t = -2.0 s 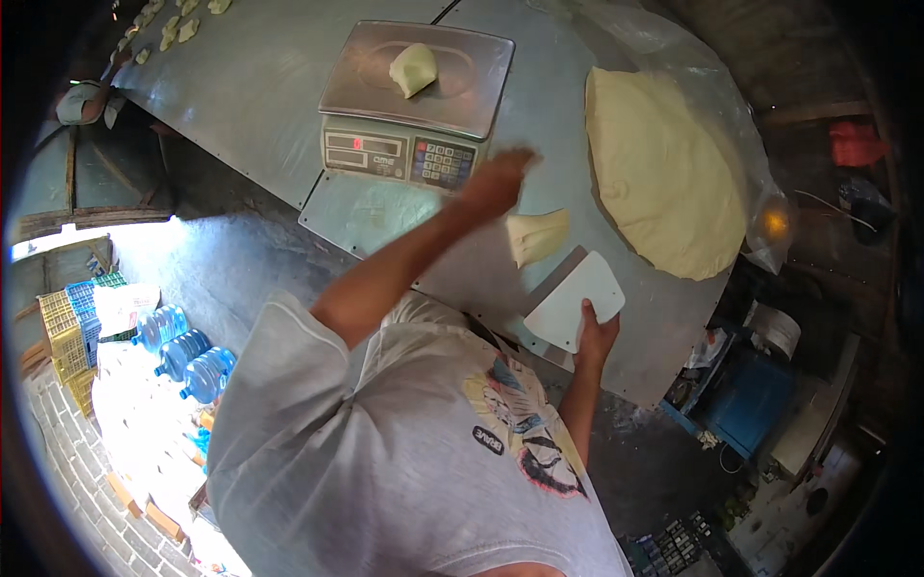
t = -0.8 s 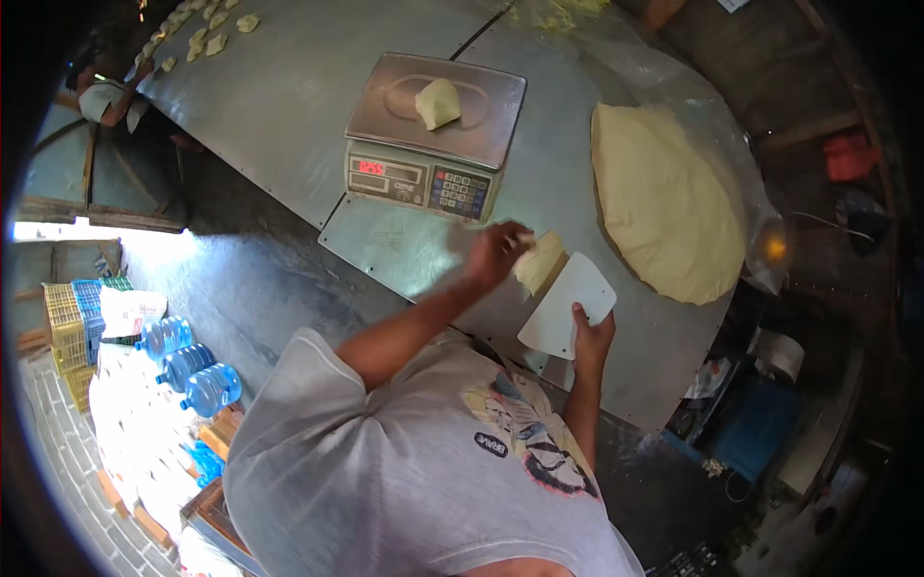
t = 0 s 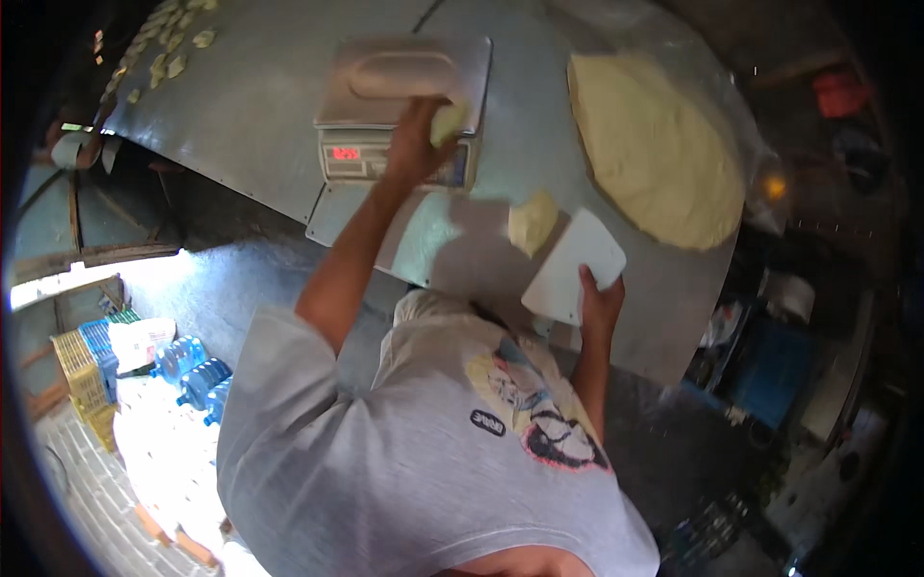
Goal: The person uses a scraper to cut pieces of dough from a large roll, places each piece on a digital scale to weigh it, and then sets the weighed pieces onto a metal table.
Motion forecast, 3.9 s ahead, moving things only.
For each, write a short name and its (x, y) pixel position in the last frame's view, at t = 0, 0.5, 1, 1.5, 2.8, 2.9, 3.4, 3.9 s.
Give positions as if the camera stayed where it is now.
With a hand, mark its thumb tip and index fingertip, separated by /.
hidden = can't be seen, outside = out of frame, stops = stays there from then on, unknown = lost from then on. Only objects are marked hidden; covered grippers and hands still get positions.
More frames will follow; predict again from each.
white plastic dough scraper: (575, 267) (493, 223) (583, 288) (597, 293) (597, 260) (598, 261) (628, 311) (534, 230)
small dough lump: (448, 123) (481, 242) (393, 86) (393, 86) hidden (178, 52) stops
small dough lump: (531, 222) (531, 222) (531, 222) (531, 222) (531, 222) (531, 222) (556, 218) (523, 251)
left hand: (453, 140)/(450, 103) (471, 253)/(488, 228) (490, 199)/(493, 170) (523, 213)/(532, 204) (166, 23)/(145, 14) (328, 89)/(307, 55) (551, 235)/(558, 195) (520, 271)/(528, 233)
right hand: (582, 263)/(596, 250) (495, 250)/(503, 232) (595, 282)/(606, 271) (609, 289)/(620, 277) (609, 252)/(616, 237) (613, 258)/(620, 244) (641, 307)/(647, 297) (538, 256)/(547, 239)

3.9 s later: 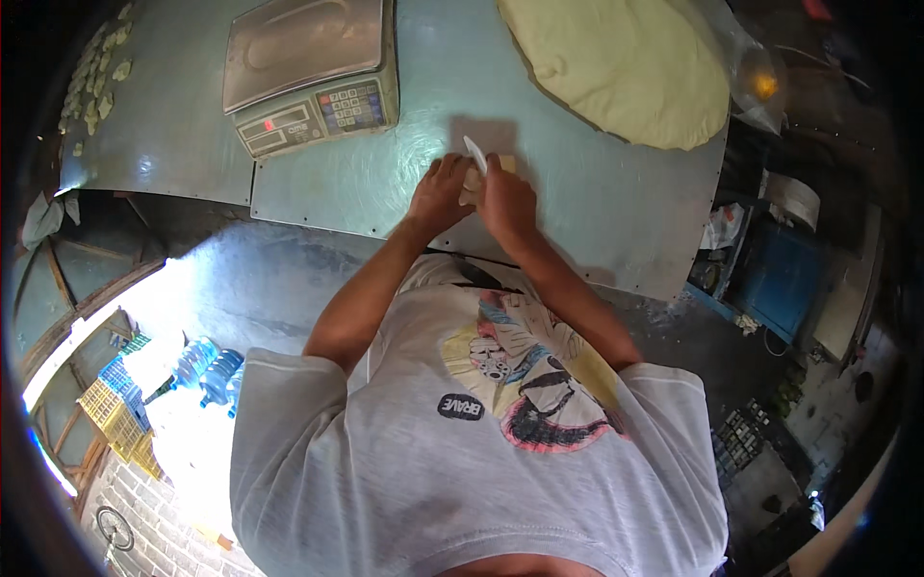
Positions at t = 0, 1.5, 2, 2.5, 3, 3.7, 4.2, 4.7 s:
white plastic dough scraper: (476, 156) (488, 178) (538, 188) (585, 155) (590, 159) (516, 185) (540, 171) (568, 178)
small dough lump: (472, 180) (317, 27) (316, 21) (327, 19) (305, 34) (305, 34) (305, 34) hidden
left hand: (473, 203)/(473, 160) (470, 171)/(469, 155) (351, 43)/(327, 31) (369, 61)/(354, 35) (490, 169)/(487, 155) (484, 180)/(480, 168) (347, 36)/(296, 25) unknown
right hand: (487, 185)/(493, 163) (483, 160)/(491, 133) (544, 177)/(552, 156) (581, 142)/(586, 121) (590, 148)/(590, 123) (517, 182)/(533, 158) (550, 163)/(565, 144) (579, 166)/(595, 147)

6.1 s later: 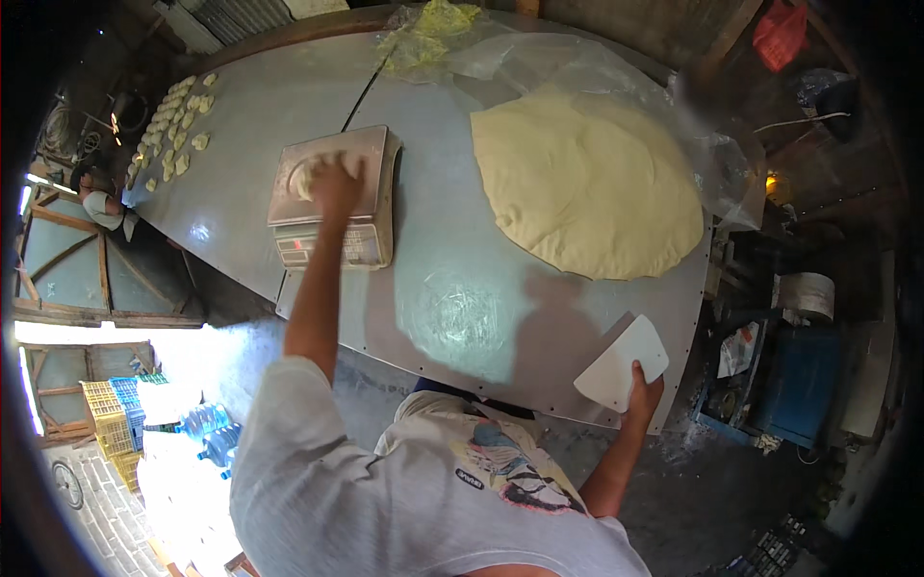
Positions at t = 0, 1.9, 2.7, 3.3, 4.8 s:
white plastic dough scraper: (622, 364) (485, 113) (484, 115) (488, 128) (490, 189)
long thick dough strip: hidden (514, 201) (496, 181) (500, 200) (481, 229)
left hand: (368, 159)/(346, 151) (474, 130)/(474, 125) (455, 172)/(431, 135) (443, 235)/(437, 214) (419, 300)/(415, 270)
right hand: (633, 359)/(647, 350) (493, 126)/(494, 121) (493, 119)/(494, 111) (493, 122)/(499, 113) (511, 194)/(503, 188)

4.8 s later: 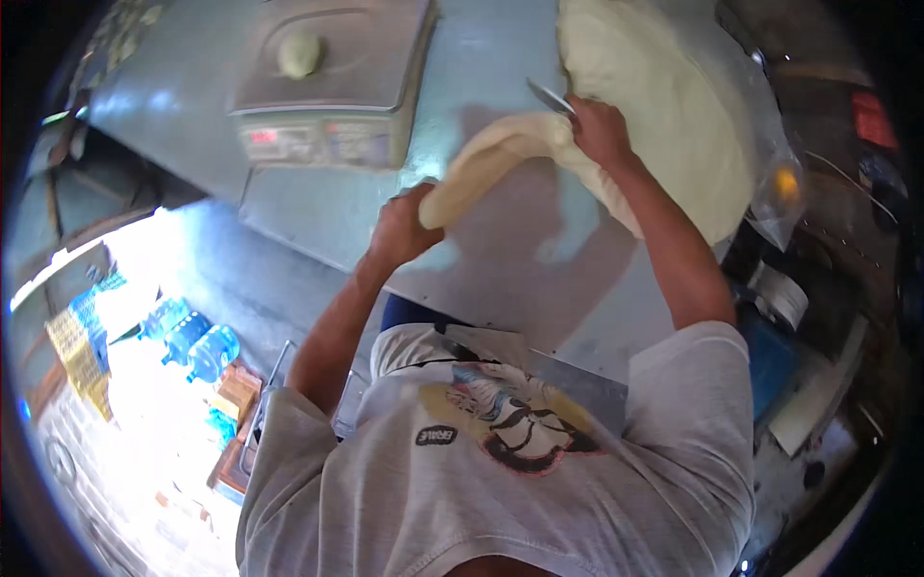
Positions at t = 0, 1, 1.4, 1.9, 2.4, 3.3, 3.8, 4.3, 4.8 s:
white plastic dough scraper: (550, 98) (427, 230) (339, 218) (422, 237) (373, 249) (449, 265) (329, 227) (445, 256) (354, 234)
long thick dough strip: (520, 137) (454, 223) (483, 213) (492, 207) (468, 214) (481, 208) (462, 219) (487, 202) (464, 216)
small dough lump: hidden hidden (341, 224) (313, 149) (309, 61) stops
left hand: (438, 224)/(437, 183) (372, 262)/(370, 220) (339, 236)/(331, 209) (316, 151)/(303, 135) (341, 223)/(346, 208) (320, 125)/(316, 103) (327, 222)/(322, 219) (265, 66)/(223, 41) (353, 234)/(354, 223)
right hand: (575, 114)/(566, 103) (425, 236)/(447, 214) (349, 242)/(354, 215) (426, 234)/(442, 211) (380, 256)/(392, 232) (454, 266)/(477, 245) (335, 229)/(347, 207) (448, 260)/(467, 238) (359, 253)/(373, 232)

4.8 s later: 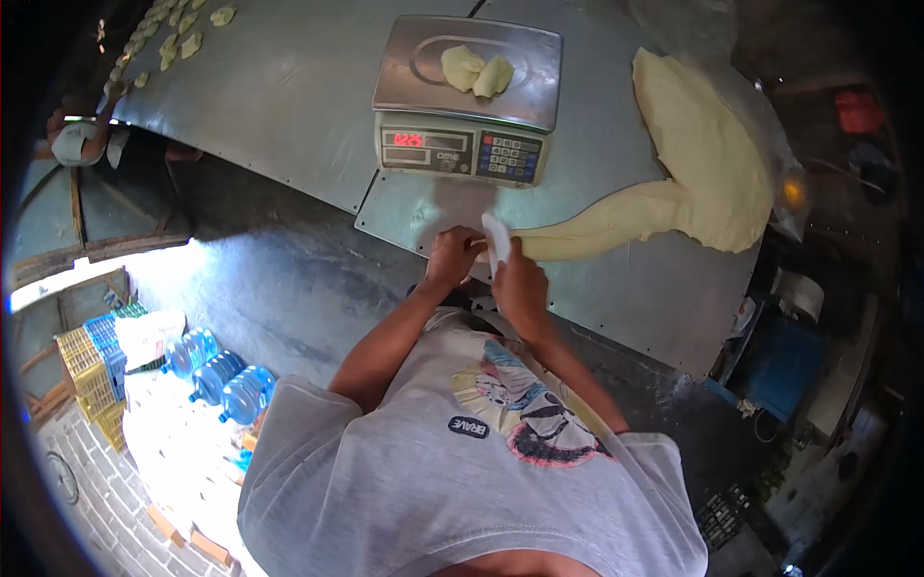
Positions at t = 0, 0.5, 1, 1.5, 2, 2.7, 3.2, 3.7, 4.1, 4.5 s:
white plastic dough scraper: (497, 242) (535, 247) (556, 262) (482, 241) (602, 280) (608, 284) (621, 254) (647, 278) (539, 237) (555, 252)
small dough lump: (462, 66) (462, 66) (462, 66) (462, 66) (462, 66) (434, 33) hidden hidden hidden hidden
long thick dough strip: (595, 226) (605, 223) (607, 222) (593, 232) (608, 222) (586, 232) (586, 232) (602, 232) (614, 217) (625, 216)
small dough lump: (494, 76) (494, 76) (494, 76) (494, 76) (494, 76) (449, 45) hidden hidden hidden hidden
oblong dough lump: hidden hidden hidden hidden hidden hidden hidden hidden (522, 254) (502, 116)
left hand: (484, 248)/(483, 238) (473, 140)/(450, 136) (497, 253)/(487, 234) (450, 223)/(442, 216) (521, 237)/(520, 202) (456, 26)/(429, 12) unknown
right hand: (502, 260)/(515, 241) (542, 243)/(557, 224) (566, 261)/(580, 242) (487, 236)/(502, 221) (609, 279)/(623, 264) (621, 285)/(635, 272) (637, 256)/(647, 240) (657, 275)/(667, 262) (546, 263)/(552, 247) (560, 250)/(573, 232)

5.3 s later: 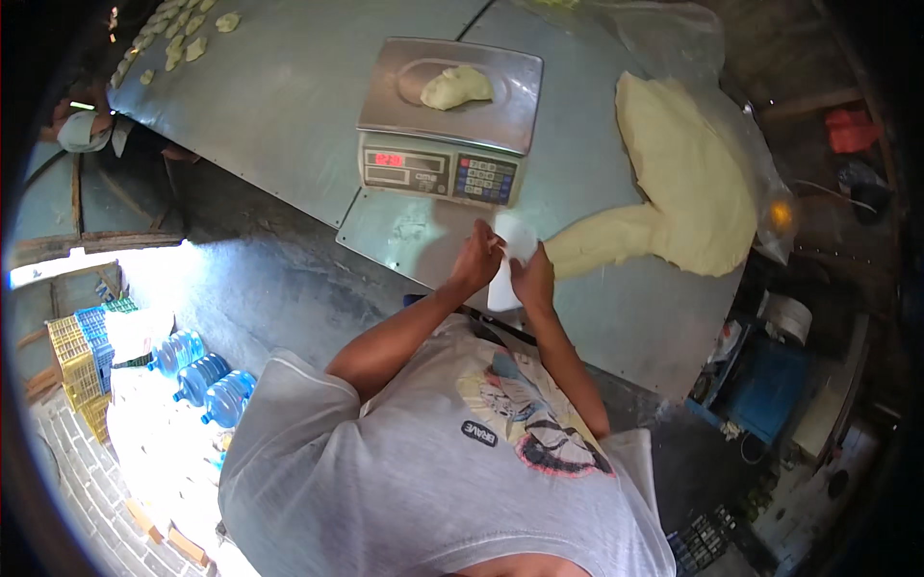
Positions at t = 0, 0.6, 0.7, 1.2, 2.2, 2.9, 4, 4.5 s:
white plastic dough scraper: (511, 260) (567, 294) (547, 280) (537, 285) (494, 253) (600, 306) (620, 294) (630, 302)
oblong dough lump: (456, 88) (456, 88) (456, 88) (456, 88) (456, 88) (456, 88) (472, 90) (422, 75)
left hand: (502, 240)/(493, 226) (526, 281)/(521, 260) (518, 277)/(510, 263) (504, 236)/(491, 216) (485, 260)/(477, 249) (499, 269)/(503, 254) (499, 102)/(475, 42) (420, 76)/(415, 56)
right hand: (516, 256)/(532, 240) (573, 291)/(589, 275) (550, 287)/(566, 264) (541, 283)/(551, 264) (500, 259)/(511, 244) (610, 304)/(624, 292) (632, 294)/(646, 284) (639, 302)/(650, 291)

